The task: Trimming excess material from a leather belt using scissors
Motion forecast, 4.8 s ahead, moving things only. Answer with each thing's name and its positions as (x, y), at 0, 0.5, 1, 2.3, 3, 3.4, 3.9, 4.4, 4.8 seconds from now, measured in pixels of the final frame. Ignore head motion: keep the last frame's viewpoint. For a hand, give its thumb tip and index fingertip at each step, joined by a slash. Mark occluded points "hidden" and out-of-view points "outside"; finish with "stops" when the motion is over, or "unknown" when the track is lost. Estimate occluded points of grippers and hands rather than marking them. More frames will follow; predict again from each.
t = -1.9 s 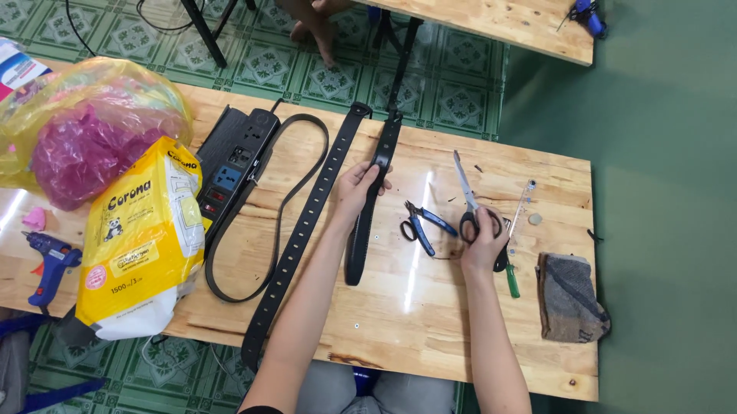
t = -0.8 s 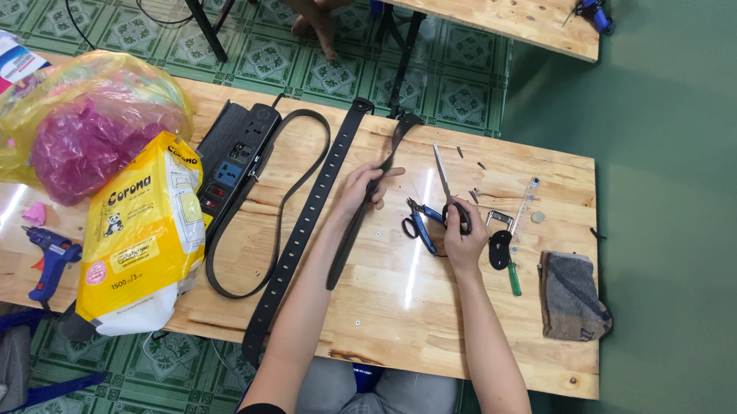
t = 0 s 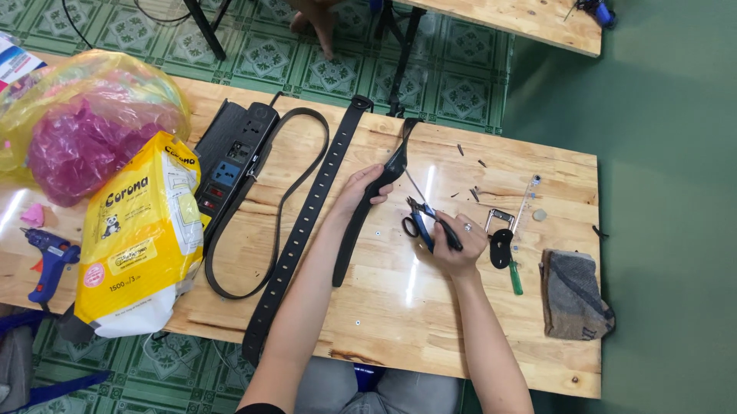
plain black leather belt: (375, 186) (376, 186) (397, 176) (400, 172) (397, 170) stops
left hand: (384, 165)/(389, 169) (384, 170)/(389, 170) (391, 177)/(395, 171) (396, 177)/(396, 166) (395, 178)/(396, 167) (389, 176)/(393, 166) stops
right hand: (435, 220)/(436, 214) (429, 225)/(430, 217) (434, 224)/(433, 221) (426, 217)/(423, 215) (436, 211)/(432, 205) (439, 210)/(458, 198) (426, 216)/(437, 196) (417, 213)/(425, 206) (450, 209)/(454, 197)

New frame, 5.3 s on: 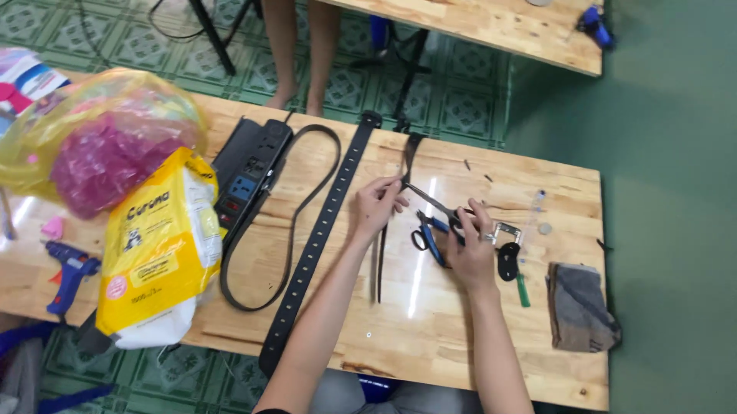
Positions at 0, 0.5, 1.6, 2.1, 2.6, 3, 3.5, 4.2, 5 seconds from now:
plain black leather belt: (404, 183) (408, 185) (383, 188) (381, 190) (380, 190) (383, 192) (383, 194) (383, 194) (370, 193)
black-handled scissors: (448, 213) (453, 219) (460, 210) (454, 215) (428, 215) (431, 215) (448, 214) (487, 217) (456, 209)
left hand: (399, 183)/(402, 175) (404, 187)/(407, 181) (380, 173)/(388, 182) (378, 176)/(382, 183) (377, 178)/(382, 185) (381, 178)/(380, 188) (385, 179)/(386, 188) (385, 178)/(386, 188) (369, 177)/(372, 187)
right hand: (453, 227)/(461, 206) (455, 227)/(462, 217) (463, 223)/(465, 217) (452, 239)/(454, 226) (436, 238)/(439, 222) (437, 228)/(439, 213) (443, 226)/(461, 210) (460, 220)/(494, 213) (446, 229)/(471, 218)

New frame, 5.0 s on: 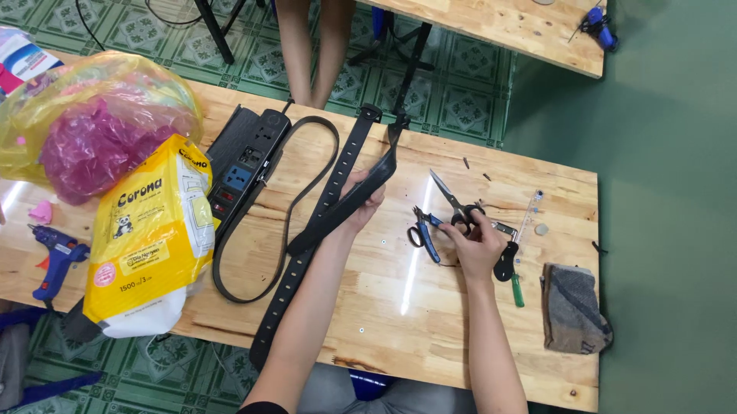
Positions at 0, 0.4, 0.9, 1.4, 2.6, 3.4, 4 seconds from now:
plain black leather belt: (368, 186) (379, 190) (382, 193) (380, 197) (393, 199) (399, 201) (391, 194)
left hand: (367, 170)/(370, 180) (380, 177)/(390, 172) (384, 179)/(392, 171) (387, 182)/(395, 172) (402, 185)/(395, 173) (401, 189)/(407, 180) (392, 175)/(398, 181)
right hand: (444, 225)/(469, 214) (443, 218)/(471, 212) (446, 217)/(470, 210) (446, 217)/(469, 212) (452, 215)/(470, 212) (455, 215)/(472, 211) (464, 214)/(476, 204)

